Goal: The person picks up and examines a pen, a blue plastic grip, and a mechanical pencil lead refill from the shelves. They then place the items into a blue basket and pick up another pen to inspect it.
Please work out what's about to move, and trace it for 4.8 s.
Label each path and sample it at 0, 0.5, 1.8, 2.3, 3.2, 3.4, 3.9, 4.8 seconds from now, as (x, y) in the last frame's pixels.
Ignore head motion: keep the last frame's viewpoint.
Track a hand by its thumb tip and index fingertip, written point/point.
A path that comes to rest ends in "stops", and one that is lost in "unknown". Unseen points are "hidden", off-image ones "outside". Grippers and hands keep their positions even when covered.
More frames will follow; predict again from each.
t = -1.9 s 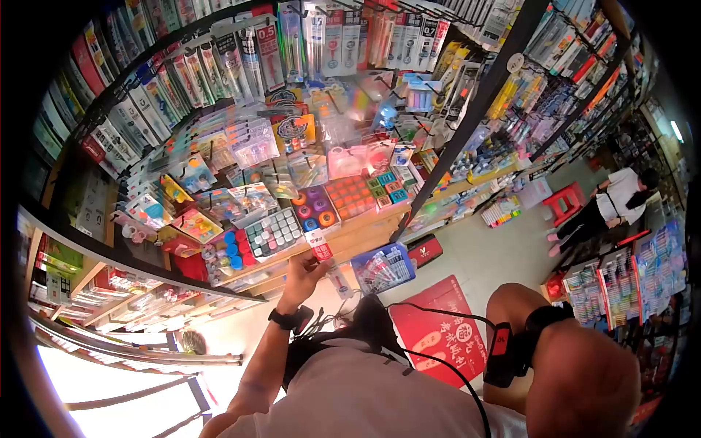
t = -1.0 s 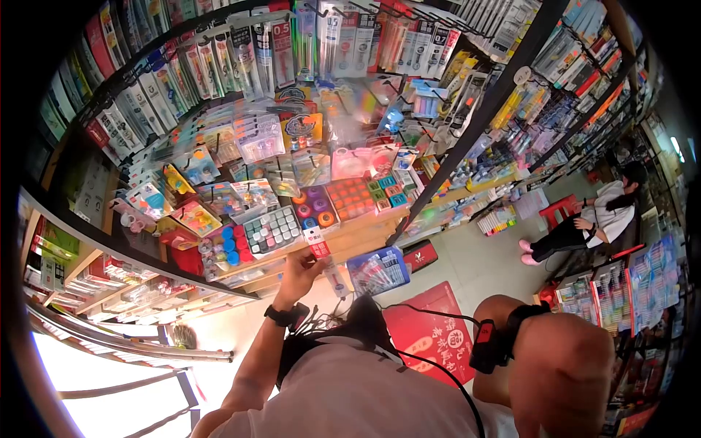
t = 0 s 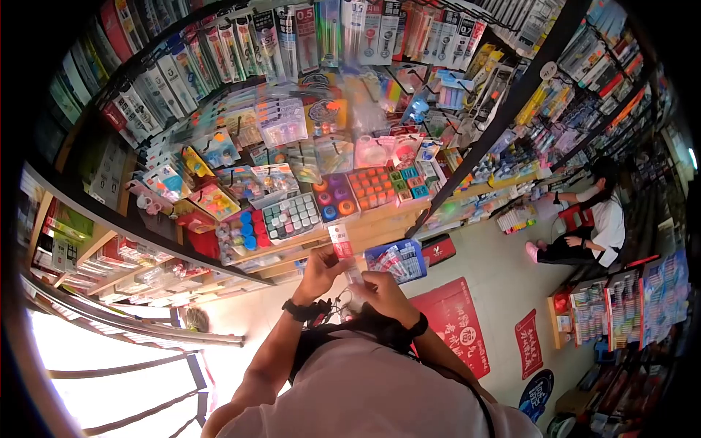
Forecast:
slim red-and-white pen refill packet: (347, 260) (350, 260) (470, 188) (463, 180) stops
blue pencil grip blister pack: (417, 106) (417, 106) (427, 104) (440, 121) (440, 121) (439, 121) (455, 123) (474, 128)
left hand: (352, 257)/(351, 256) (352, 261)/(354, 258) (418, 117)/(414, 110) (423, 128)/(417, 122) (422, 128)/(417, 122) (421, 129)/(416, 122) (436, 132)/(431, 125) (454, 140)/(449, 132)
right hand: (352, 284)/(362, 286) (359, 284)/(367, 285) (465, 205)/(461, 206) stops

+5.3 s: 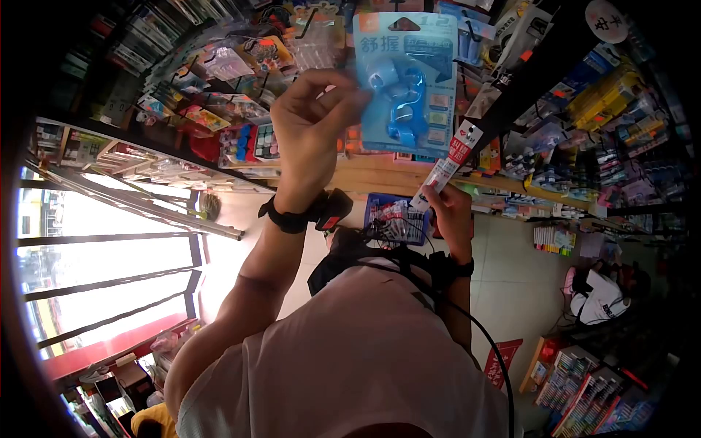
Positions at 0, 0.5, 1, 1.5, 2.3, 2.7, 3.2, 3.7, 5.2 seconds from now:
slim red-and-white pen refill packet: (447, 165) (443, 169) (435, 178) (434, 180) (437, 177) (431, 186) (442, 168) stops
blue pencil grip blister pack: (405, 83) (407, 84) (410, 85) (412, 87) (408, 94) (405, 103) (396, 103) (394, 105) (401, 113)
left hand: (361, 97)/(351, 83) (360, 97)/(348, 82) (359, 103)/(345, 86) (357, 107)/(343, 90) (355, 111)/(342, 97) (355, 113)/(346, 98) (360, 118)/(353, 104) (368, 119)/(367, 107) (366, 124)/(356, 114)

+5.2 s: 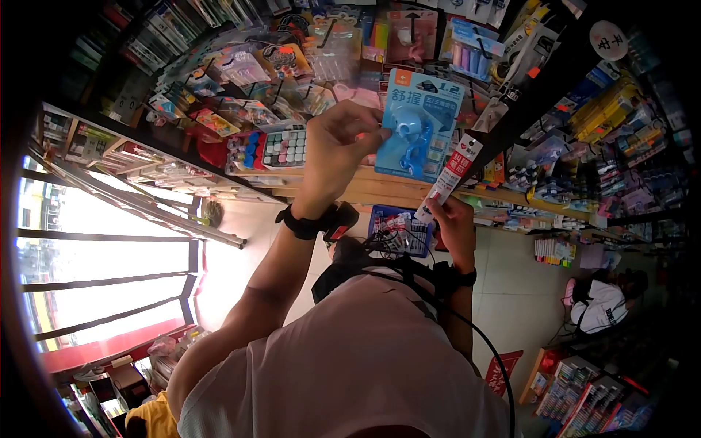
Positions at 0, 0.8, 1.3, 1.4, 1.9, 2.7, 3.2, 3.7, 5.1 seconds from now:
slim red-and-white pen refill packet: (449, 178) (456, 180) (476, 181) (494, 187) stops
blue pencil grip blister pack: (418, 125) (419, 125) (419, 124) (417, 125) (418, 125) (410, 123) (403, 122) (417, 143) (432, 153)
left hand: (385, 134)/(376, 124) (382, 135)/(374, 123) (381, 132)/(373, 122) (382, 131)/(373, 122) (383, 130)/(375, 121) (382, 127)/(376, 124) (385, 128)/(377, 125) (391, 136)/(385, 133) (394, 145)/(391, 134)
right hand: (429, 199)/(426, 198) (435, 199)/(436, 201) (456, 198)/(453, 201) (481, 199)/(477, 209) (482, 208)/(479, 215) (482, 207)/(480, 215) (481, 207)/(482, 216) (482, 208)/(482, 219) (484, 211)/(477, 213)

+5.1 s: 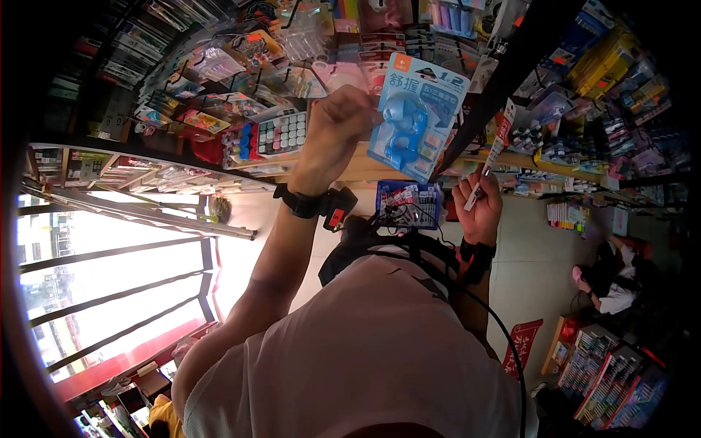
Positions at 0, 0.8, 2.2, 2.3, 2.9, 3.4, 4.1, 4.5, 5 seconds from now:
blue pencil grip blister pack: (417, 117) (424, 130) (427, 129) (428, 130) (427, 129) (425, 130) (430, 136) (437, 140) (437, 128)
left hand: (375, 114)/(370, 102) (379, 131)/(366, 112) (385, 121)/(380, 109) (384, 122)/(379, 110) (381, 127)/(375, 111) (375, 127)/(372, 110) (379, 134)/(371, 116) (384, 143)/(373, 119) (397, 133)/(385, 117)

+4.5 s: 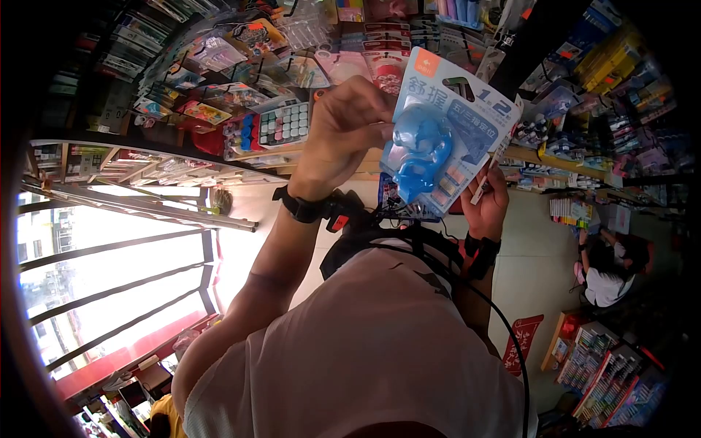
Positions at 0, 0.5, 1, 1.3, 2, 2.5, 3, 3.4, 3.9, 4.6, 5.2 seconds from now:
slim red-and-white pen refill packet: (499, 153) (498, 150) (498, 150) (500, 150) (499, 150) (500, 150) (496, 147) (504, 150) (500, 149) (459, 134) (464, 140)
blue pencil grip blister pack: (444, 129) (444, 118) (429, 112) (426, 109) (428, 110) (429, 114) (418, 57) (389, 20) outside outside outside
left hand: (389, 132)/(379, 107) (402, 121)/(390, 105) (400, 116)/(392, 102) (402, 114)/(390, 102) (396, 110)/(390, 99) (393, 113)/(387, 102) (379, 77)/(366, 69) (360, 39)/(351, 39) (372, 18)/(361, 19) (455, 143)/(454, 154) (463, 146)/(469, 158)
right hand: (492, 171)/(486, 172) (489, 168)/(485, 175) (489, 169)/(485, 173) (489, 169)/(487, 175) (490, 169)/(485, 171) (490, 170)/(485, 174) (485, 165)/(481, 170) (492, 167)/(490, 177) (489, 170)/(482, 175) (438, 170)/(440, 177) (458, 170)/(455, 179)

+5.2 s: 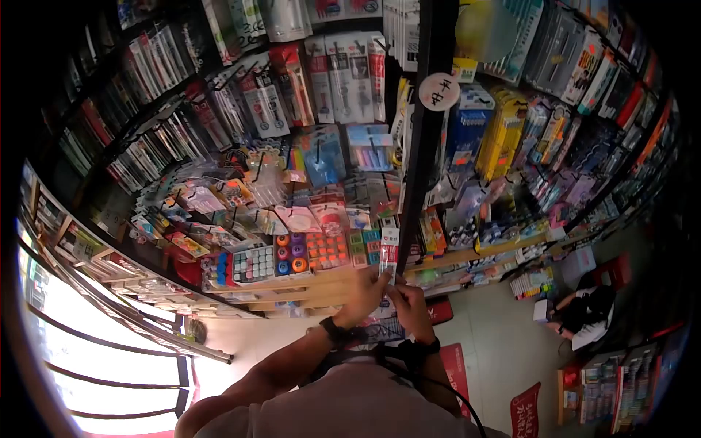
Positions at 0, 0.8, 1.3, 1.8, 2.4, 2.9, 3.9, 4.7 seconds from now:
slim red-and-white pen refill packet: (388, 263) (292, 185) (279, 144) (315, 107) (320, 96) (327, 91) stops
left hand: (388, 267)/(396, 276) (298, 196)/(310, 215) (282, 155)/(289, 180) (319, 120)/(324, 147) (323, 109)/(330, 130) (327, 88)/(347, 102) (295, 110)/(312, 112) (305, 197)/(331, 183)
right hand: (388, 286)/(389, 294) (376, 278)/(373, 283) (385, 277)/(383, 282) (384, 280)/(381, 286) (385, 279)/(384, 285) (389, 279)/(388, 284) (384, 283)/(386, 288) (382, 289)/(386, 300)

